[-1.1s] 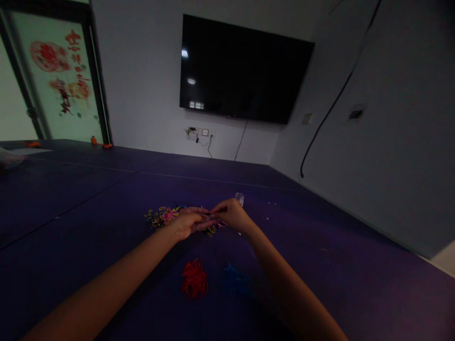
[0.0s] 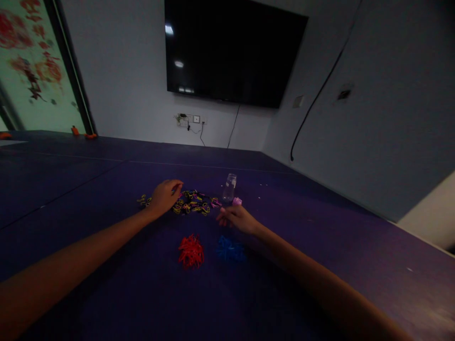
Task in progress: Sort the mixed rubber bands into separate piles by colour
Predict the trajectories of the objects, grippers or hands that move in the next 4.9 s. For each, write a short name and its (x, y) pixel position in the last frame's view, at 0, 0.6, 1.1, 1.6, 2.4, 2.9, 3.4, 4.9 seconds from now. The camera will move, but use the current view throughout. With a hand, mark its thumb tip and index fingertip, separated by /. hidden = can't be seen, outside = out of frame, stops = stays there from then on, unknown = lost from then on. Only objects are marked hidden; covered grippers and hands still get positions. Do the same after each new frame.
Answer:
left hand: (181, 187)/(184, 186) (173, 197)/(177, 196) (183, 204)/(185, 204) (181, 204)/(186, 202) (180, 204)/(183, 204) (178, 203)/(182, 204) (180, 204)/(184, 204) (177, 205)/(182, 208)
right hand: (219, 209)/(216, 223) (218, 231)/(214, 245) (219, 206)/(211, 216) (198, 199)/(195, 203) (199, 201)/(197, 204) (200, 200)/(197, 201) (199, 200)/(196, 201) (204, 202)/(196, 201)

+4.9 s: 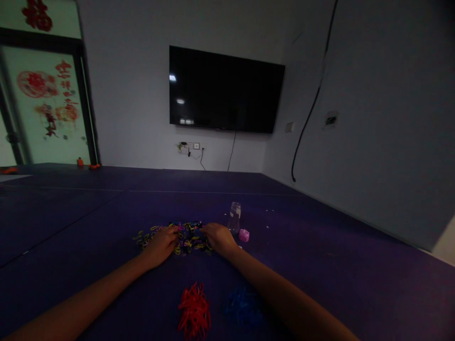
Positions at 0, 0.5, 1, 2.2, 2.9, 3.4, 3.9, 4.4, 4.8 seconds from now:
left hand: (177, 240)/(183, 244) (182, 247)/(197, 239) (182, 250)/(199, 241) (175, 224)/(179, 222) (175, 222)/(181, 219) (177, 221)/(181, 219) (178, 224)/(182, 226) stops
right hand: (207, 235)/(198, 233) (199, 233)/(193, 231) (197, 234)/(195, 238) (203, 228)/(200, 229) stops

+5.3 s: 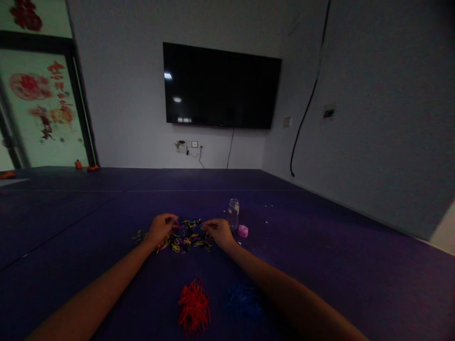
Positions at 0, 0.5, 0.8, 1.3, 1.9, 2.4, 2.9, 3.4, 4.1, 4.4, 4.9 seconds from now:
blue rubber band: (202, 225) (202, 226) (202, 226) (202, 225) (201, 224) (202, 226) (201, 226) (201, 225) (201, 226) (202, 225) (214, 235)
blue rubber band: hidden hidden hidden hidden hidden hidden hidden (182, 222) (180, 223) (180, 222) (199, 222)
left hand: (175, 219)/(178, 219) (175, 221)/(176, 215) (174, 221)/(175, 220) (172, 219)/(177, 218) (170, 218)/(176, 222) (177, 226)/(184, 225) (175, 227)/(184, 227) (176, 226)/(183, 226) (177, 225)/(182, 227) (176, 224)/(182, 226) (196, 225)/(203, 226)
right hand: (203, 226)/(200, 228) (203, 226)/(200, 228) (203, 226)/(201, 227) (203, 226)/(200, 227) (203, 226)/(200, 228) (203, 226)/(200, 227) (203, 226)/(200, 227) (203, 226)/(200, 228) (203, 226)/(200, 227) (203, 226)/(200, 227) (214, 238)/(212, 238)

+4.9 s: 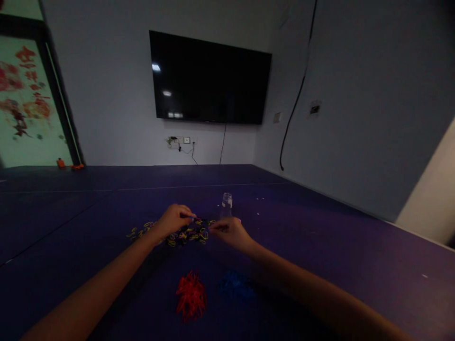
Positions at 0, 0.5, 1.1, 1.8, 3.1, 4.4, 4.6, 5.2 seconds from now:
blue rubber band: (209, 229) (239, 279) hidden hidden hidden hidden hidden hidden
blue rubber band: (194, 218) (233, 280) (235, 279) hidden hidden hidden hidden hidden
left hand: (191, 221)/(198, 221) (225, 284)/(236, 286) (231, 278)/(236, 281) (191, 225)/(200, 224) (187, 227)/(190, 223) (187, 226)/(190, 221) (186, 225)/(190, 220) (187, 227)/(191, 228)
right hand: (210, 232)/(207, 233) (246, 286)/(238, 281) (230, 237)/(232, 251) (227, 232)/(221, 230) (196, 228)/(190, 222) (194, 228)/(197, 231) (194, 227)/(198, 230) (196, 230)/(190, 224)

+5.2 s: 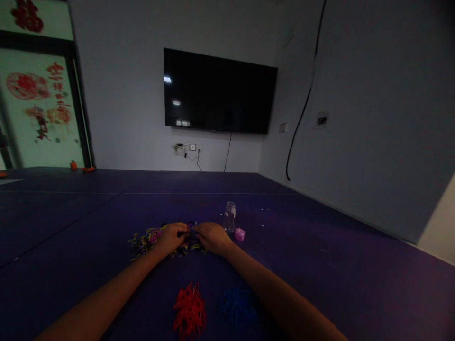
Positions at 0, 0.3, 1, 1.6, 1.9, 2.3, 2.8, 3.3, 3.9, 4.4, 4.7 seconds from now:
left hand: (189, 235)/(192, 236) (190, 236)/(192, 239) (183, 230)/(189, 229) (184, 234)/(187, 232) (184, 233)/(183, 232) (186, 234)/(187, 237) (184, 232)/(186, 236) (186, 230)/(187, 234) (195, 231)/(195, 235) stops
right hand: (197, 238)/(192, 232) (196, 240)/(192, 236) (200, 235)/(201, 237) (201, 234)/(202, 236) (201, 235)/(203, 236) (200, 235)/(202, 237) (200, 236)/(202, 237) (198, 236)/(200, 237) (198, 236)/(198, 236) stops

